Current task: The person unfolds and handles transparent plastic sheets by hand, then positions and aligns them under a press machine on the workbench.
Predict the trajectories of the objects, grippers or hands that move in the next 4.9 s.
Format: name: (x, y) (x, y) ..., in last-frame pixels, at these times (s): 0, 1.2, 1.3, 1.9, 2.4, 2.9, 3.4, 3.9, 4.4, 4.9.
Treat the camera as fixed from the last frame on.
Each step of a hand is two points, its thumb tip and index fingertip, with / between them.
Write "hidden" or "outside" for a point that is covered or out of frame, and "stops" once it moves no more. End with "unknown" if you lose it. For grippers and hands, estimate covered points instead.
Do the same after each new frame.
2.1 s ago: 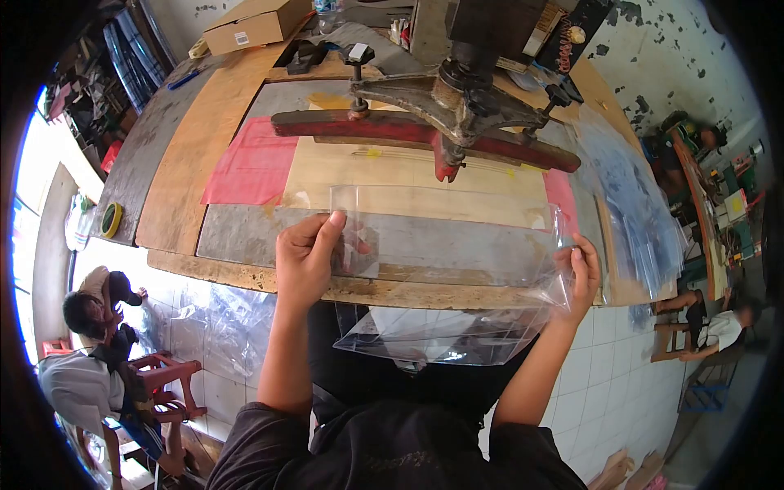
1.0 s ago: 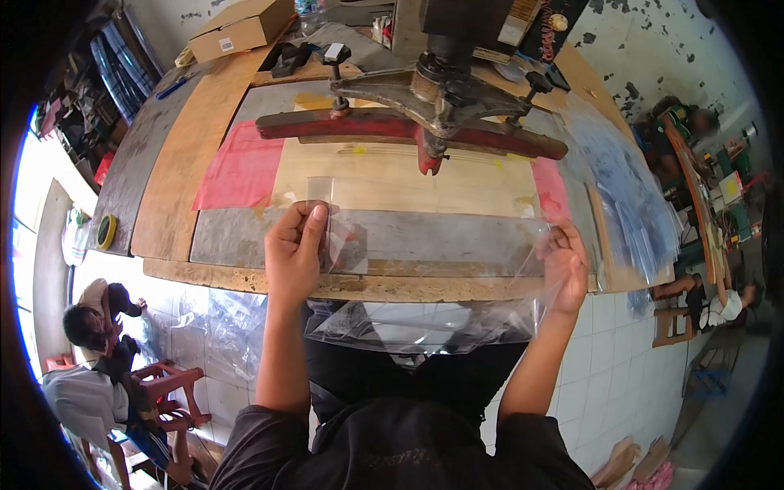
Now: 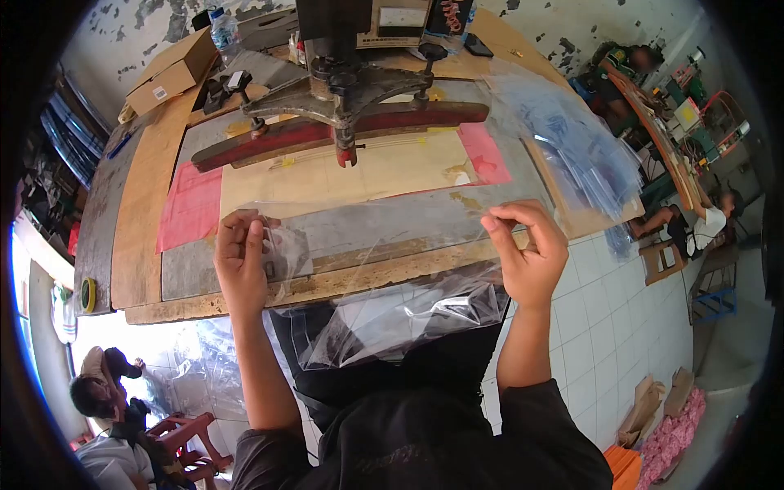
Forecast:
transparent plastic sheet: (383, 278) (380, 280) (382, 281) (406, 305) (422, 307) (418, 311) (391, 317) stops
left hand: (254, 221)/(258, 217) (261, 222)/(261, 212) (266, 222)/(262, 211) (355, 303)/(352, 293) (454, 347)/(459, 315) (431, 321)/(463, 316) (413, 388)/(428, 344) (399, 360)/(414, 293) (387, 341)/(400, 294) (326, 308)/(353, 305)
right hand: (484, 217)/(493, 209) (491, 231)/(506, 236) (485, 220)/(502, 218) (500, 238)/(509, 229) (511, 246)/(519, 233) (492, 261)/(498, 245) (466, 364)/(449, 279) (456, 344)/(454, 274) (448, 359)/(446, 286) (470, 347)/(463, 286)

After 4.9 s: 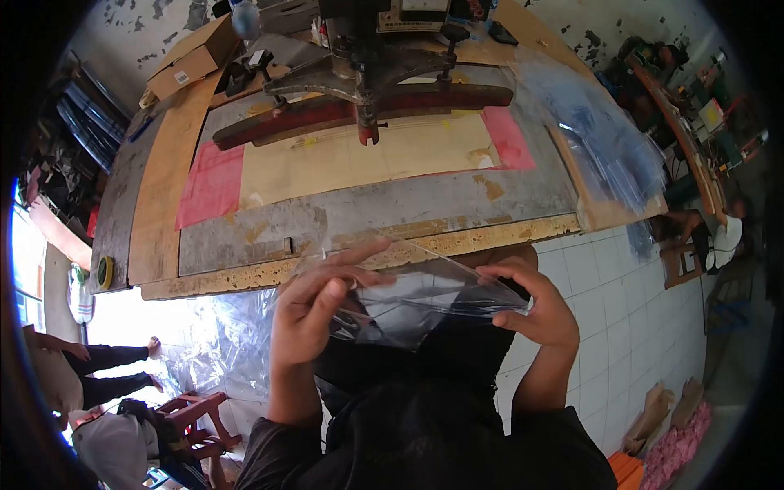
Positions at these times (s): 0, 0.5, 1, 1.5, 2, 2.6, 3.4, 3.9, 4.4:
transparent plastic sheet: (404, 294) (406, 293) (396, 290) (391, 286) (389, 284) (394, 275) (400, 278) (403, 267) (411, 266)
left hand: (339, 281)/(368, 281) (268, 258)/(306, 239) (299, 289)/(301, 229) (338, 315)/(363, 282) (332, 311)/(343, 303) (385, 304)/(397, 299) (434, 317)/(431, 290) (429, 298)/(432, 285) (450, 296)/(454, 281)
right hand: (486, 333)/(482, 269) (493, 284)/(517, 238) (483, 274)/(492, 239) (504, 285)/(511, 275) (497, 297)/(502, 286) (455, 316)/(454, 291) (455, 296)/(462, 281) (473, 276)/(484, 247) (457, 299)/(457, 261)

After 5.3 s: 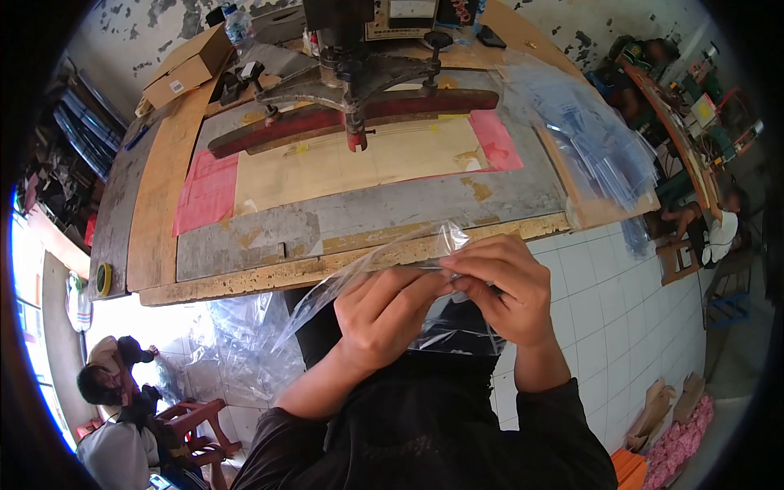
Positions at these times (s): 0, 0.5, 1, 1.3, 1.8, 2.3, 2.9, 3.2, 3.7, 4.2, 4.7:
transparent plastic sheet: (404, 269) (404, 270) (428, 282) (425, 275) (428, 269) (431, 279) (417, 274) (412, 276) (406, 260) (401, 255) (400, 249)
left hand: (440, 284)/(438, 275) (439, 283)/(430, 261) (385, 298)/(348, 240) (346, 289)/(321, 251) (356, 287)/(316, 252) (374, 280)/(356, 260) (308, 219)/(301, 217) (293, 210)/(287, 205) (307, 204)/(308, 192) (314, 215)/(318, 208) (309, 212)/(322, 214)
right hand: (451, 285)/(450, 262) (458, 267)/(460, 250) (526, 224)/(526, 220) (534, 212)/(531, 211) (546, 209)/(541, 212) (547, 196)/(542, 201) (537, 190)/(532, 199) (522, 190)/(519, 194) (501, 182)/(497, 185) (502, 191)/(494, 190) (502, 203)/(500, 192)

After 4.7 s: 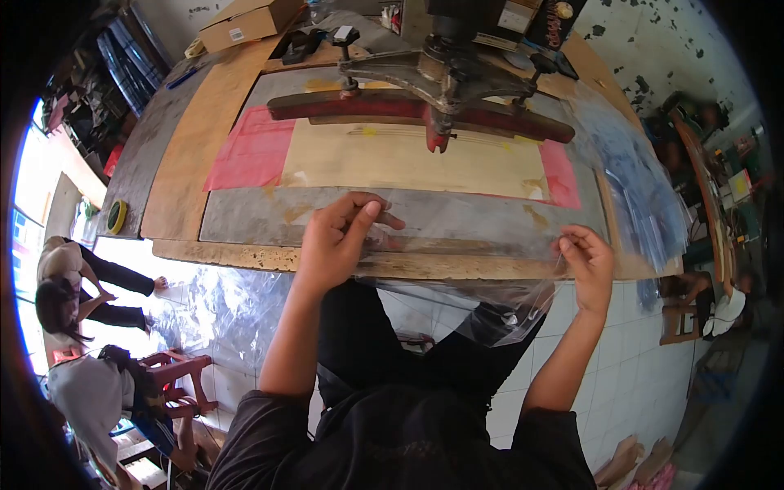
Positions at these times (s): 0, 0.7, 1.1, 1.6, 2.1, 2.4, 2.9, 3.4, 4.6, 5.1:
transparent plastic sheet: (458, 265) (453, 269) (443, 266) (441, 268) (441, 265) (441, 266) (442, 267) (441, 267) (468, 282) (477, 285)
left hand: (376, 204)/(385, 209) (360, 200)/(376, 200) (365, 205)/(381, 207) (383, 218)/(385, 203) (382, 216)/(386, 222) (378, 212)/(385, 224) (376, 212)/(385, 227) (364, 204)/(378, 222) (360, 204)/(377, 214) (361, 202)/(379, 209)
right hand: (561, 241)/(559, 229) (527, 261)/(536, 231) (474, 245)/(484, 233) (478, 241)/(478, 237) (472, 246)/(477, 240) (469, 249)/(478, 242) (467, 252)/(478, 244) (489, 264)/(488, 229) (557, 263)/(562, 260) (577, 247)/(571, 240)

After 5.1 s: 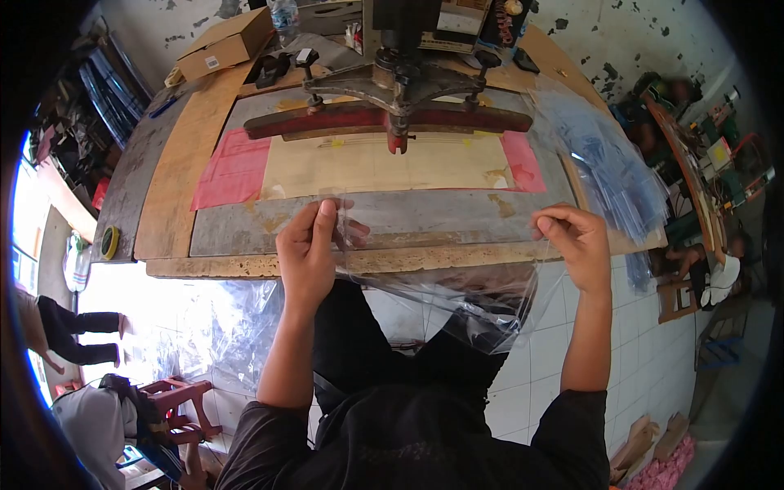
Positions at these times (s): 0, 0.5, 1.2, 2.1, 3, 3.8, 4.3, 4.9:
transparent plastic sheet: (443, 267) (442, 268) (443, 270) (430, 271) (422, 269) (431, 265) (431, 268) (422, 270)
left hand: (328, 201)/(347, 207) (319, 196)/(337, 200) (314, 199)/(332, 204) (307, 202)/(322, 212) (296, 207)/(313, 212) (315, 204)/(335, 217) (311, 199)/(332, 218) (299, 196)/(318, 220)
right hand: (539, 222)/(533, 217) (543, 216)/(539, 211) (546, 216)/(544, 214) (532, 231)/(530, 226) (528, 227)/(525, 225) (538, 217)/(538, 219) (539, 223)/(539, 224) (519, 240)/(513, 212)

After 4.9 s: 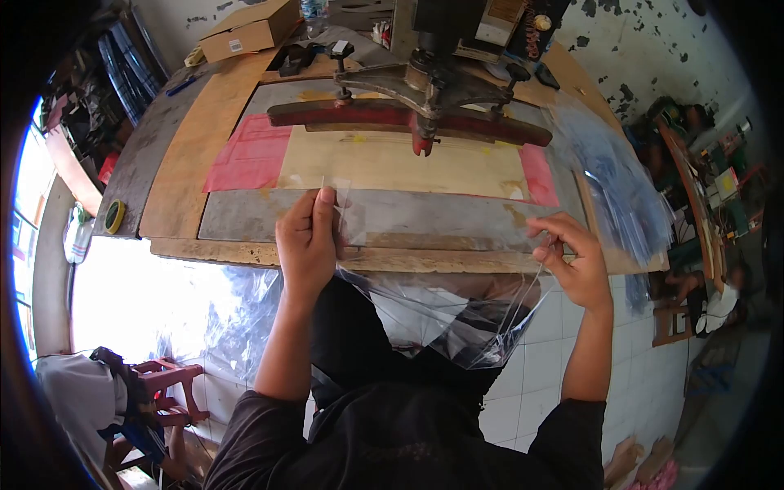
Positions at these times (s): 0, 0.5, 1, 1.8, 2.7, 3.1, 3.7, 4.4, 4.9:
transparent plastic sheet: (441, 272) (425, 276) (428, 280) (434, 280) (429, 298) (438, 271) (440, 264) (432, 259) (432, 254)
left hand: (324, 187)/(340, 213) (306, 187)/(324, 214) (303, 187)/(318, 218) (296, 192)/(313, 220) (313, 202)/(328, 210) (324, 201)/(338, 205) (328, 199)/(341, 205) (313, 185)/(326, 198) (292, 190)/(311, 197)
right hand: (534, 251)/(531, 224) (525, 261)/(533, 254) (534, 247)/(545, 250) (532, 240)/(542, 247) (531, 247)/(551, 234) (537, 241)/(549, 228) (536, 233)/(544, 224) (525, 236)/(525, 207) (527, 222)/(532, 211)

